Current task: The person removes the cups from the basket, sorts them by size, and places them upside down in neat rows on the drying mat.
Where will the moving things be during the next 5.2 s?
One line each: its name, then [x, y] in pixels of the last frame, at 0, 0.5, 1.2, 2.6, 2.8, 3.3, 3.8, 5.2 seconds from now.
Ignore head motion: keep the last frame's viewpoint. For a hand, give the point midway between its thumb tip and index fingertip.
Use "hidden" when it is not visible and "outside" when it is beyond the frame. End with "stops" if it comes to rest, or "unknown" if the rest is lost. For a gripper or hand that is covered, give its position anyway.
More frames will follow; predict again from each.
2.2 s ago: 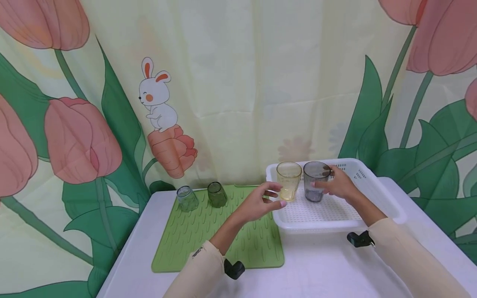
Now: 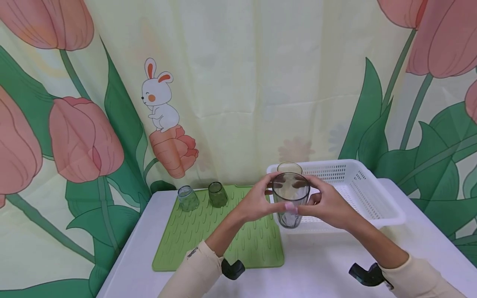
tall gray glass: [290, 199] [288, 201] [282, 205] [280, 205] [278, 205] [276, 207] [276, 205] [277, 202]
left hand: [293, 187] [290, 190] [287, 191] [283, 189] [280, 189] [274, 190] [267, 191] [256, 199]
right hand: [297, 193] [295, 196] [295, 200] [280, 230] [281, 229] [286, 231] [296, 226] [303, 207]

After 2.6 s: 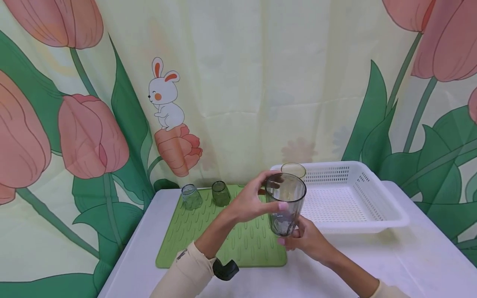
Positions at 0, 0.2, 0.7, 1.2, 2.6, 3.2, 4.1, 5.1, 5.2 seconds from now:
tall gray glass: [285, 204] [283, 204] [281, 206] [281, 204] [281, 201] [276, 202] [264, 203] [248, 204] [248, 204]
left hand: [288, 188] [286, 188] [279, 189] [272, 190] [261, 198] [255, 201] [248, 207] [226, 210] [223, 211]
right hand: [284, 229] [284, 228] [290, 230] [300, 225] [307, 206] [303, 202] [292, 200] [274, 197] [272, 197]

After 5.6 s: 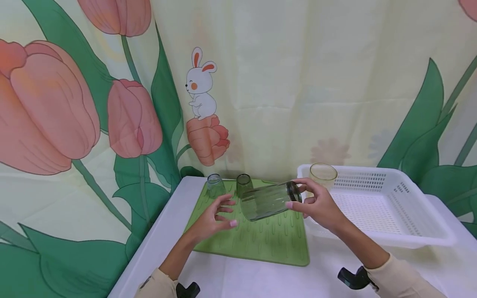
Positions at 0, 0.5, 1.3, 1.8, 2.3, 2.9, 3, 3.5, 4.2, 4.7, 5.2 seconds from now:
tall gray glass: [269, 201] [264, 203] [260, 207] [256, 207] [252, 208] [242, 206] [239, 205] [228, 205] [220, 201] [215, 197] [212, 194]
left hand: [237, 208] [222, 216] [202, 223] [195, 226] [193, 229] [191, 232] [190, 233] [189, 235] [190, 237] stops
right hand: [293, 194] [283, 195] [273, 195] [265, 194] [258, 193] [246, 189] [242, 189] [229, 189] [222, 185] [218, 182] [214, 180]

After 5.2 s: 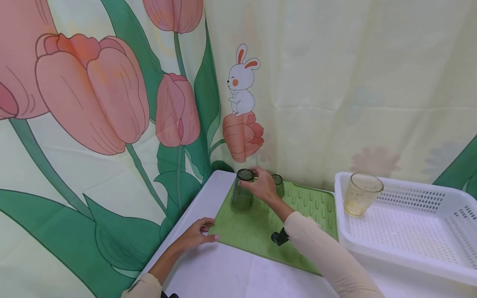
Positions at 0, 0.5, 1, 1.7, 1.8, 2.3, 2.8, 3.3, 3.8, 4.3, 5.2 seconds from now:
left hand: [219, 231] [220, 231] [220, 231] [219, 231] [219, 231] [218, 231] [218, 231] [218, 231] [218, 229] [227, 225] [254, 219]
right hand: [247, 176] [244, 177] [240, 179] [237, 183] [237, 183] [238, 183] [238, 184] [242, 186] [249, 188] [253, 194] [286, 198]

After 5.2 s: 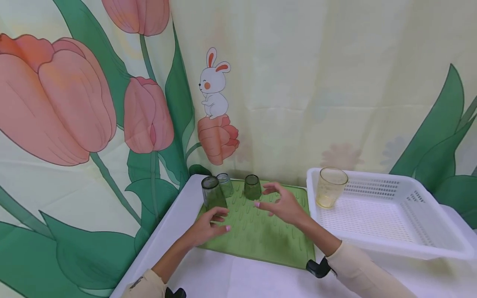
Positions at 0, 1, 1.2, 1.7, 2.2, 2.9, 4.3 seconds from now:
left hand: [232, 221] [266, 205] [273, 201] [290, 198] [300, 190] [314, 183] [314, 182]
right hand: [261, 196] [310, 198] [321, 198] [345, 192] [349, 188] [340, 187] [340, 184]

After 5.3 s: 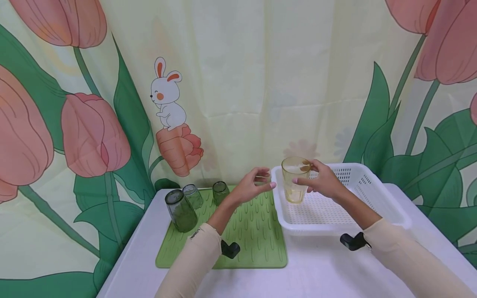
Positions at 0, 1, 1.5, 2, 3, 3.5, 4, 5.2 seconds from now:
tall yellow glass: [295, 180] [282, 191] [279, 196] [271, 194] [270, 196] stops
left hand: [274, 177] [283, 177] [281, 182] [274, 178] [272, 180] [270, 180] [266, 184] [253, 192]
right hand: [301, 171] [287, 182] [284, 186] [281, 190] [270, 219] [273, 220] [279, 220] [291, 211]

